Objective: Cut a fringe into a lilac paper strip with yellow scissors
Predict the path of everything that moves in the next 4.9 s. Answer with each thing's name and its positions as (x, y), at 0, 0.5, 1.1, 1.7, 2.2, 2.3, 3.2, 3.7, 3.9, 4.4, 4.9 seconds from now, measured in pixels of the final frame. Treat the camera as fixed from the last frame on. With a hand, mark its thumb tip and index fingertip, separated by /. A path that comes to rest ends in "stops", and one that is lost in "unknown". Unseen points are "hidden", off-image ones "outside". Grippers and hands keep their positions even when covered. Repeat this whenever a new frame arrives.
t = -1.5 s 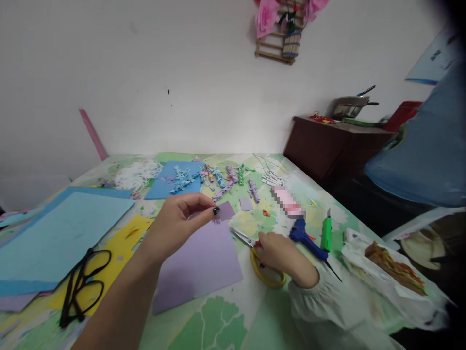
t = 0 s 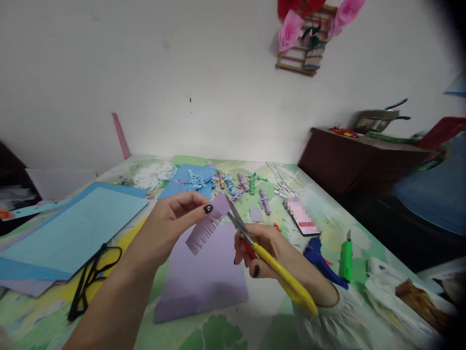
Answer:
right hand: (247, 275)/(242, 254) (234, 279)/(246, 255) (234, 282)/(243, 255) (237, 284)/(238, 253) (234, 281)/(239, 254) (233, 279)/(239, 254) (233, 278)/(239, 254) (232, 280)/(238, 253) (233, 278)/(240, 253) (230, 280)/(244, 255) (230, 272)/(244, 254)

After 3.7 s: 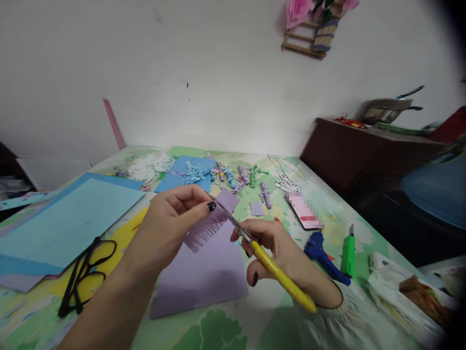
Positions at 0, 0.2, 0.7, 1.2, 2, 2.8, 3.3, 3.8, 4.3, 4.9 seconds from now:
right hand: (232, 282)/(239, 250) (234, 280)/(241, 251) (230, 282)/(245, 253) (231, 272)/(245, 252) (231, 282)/(243, 253) (229, 283)/(247, 255) (231, 274)/(243, 251) (237, 273)/(239, 250) (235, 277)/(240, 251) (233, 270)/(243, 250)

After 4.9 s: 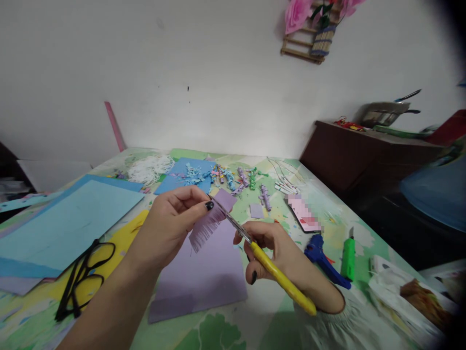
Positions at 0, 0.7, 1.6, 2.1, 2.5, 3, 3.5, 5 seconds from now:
right hand: (231, 272)/(242, 252) (234, 274)/(250, 257) (230, 281)/(249, 257) (230, 282)/(246, 256) (229, 281)/(247, 255) (229, 279)/(245, 255) (229, 279)/(246, 257) (232, 274)/(240, 250)

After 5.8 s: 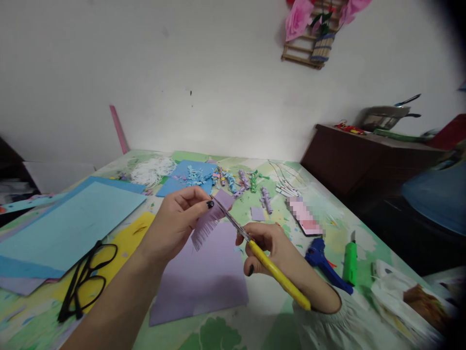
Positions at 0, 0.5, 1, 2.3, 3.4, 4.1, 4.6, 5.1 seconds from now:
right hand: (232, 277)/(242, 250) (232, 279)/(247, 254) (230, 277)/(246, 254) (230, 273)/(250, 257) (238, 271)/(242, 252) (232, 274)/(243, 251) (229, 274)/(247, 254) (229, 276)/(248, 255)

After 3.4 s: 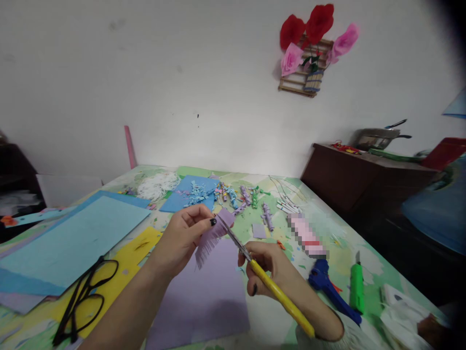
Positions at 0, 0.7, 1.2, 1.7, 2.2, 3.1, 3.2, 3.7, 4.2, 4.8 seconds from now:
right hand: (239, 290)/(243, 271) (233, 293)/(244, 270) (230, 294)/(248, 273) (231, 295)/(249, 274) (229, 293)/(249, 276) (231, 292)/(252, 276) (230, 293)/(253, 276) (232, 295)/(247, 274) (238, 295)/(246, 273) (234, 295)/(247, 272)

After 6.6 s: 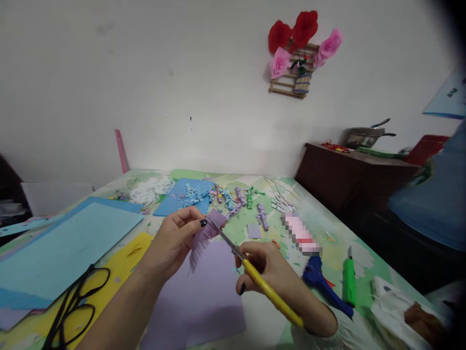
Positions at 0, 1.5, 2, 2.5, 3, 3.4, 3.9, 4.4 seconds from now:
right hand: (225, 292)/(244, 276) (228, 288)/(249, 275) (225, 291)/(248, 276) (231, 289)/(244, 275) (226, 289)/(243, 274) (227, 287)/(244, 273) (228, 287)/(244, 271) (232, 285)/(242, 269)

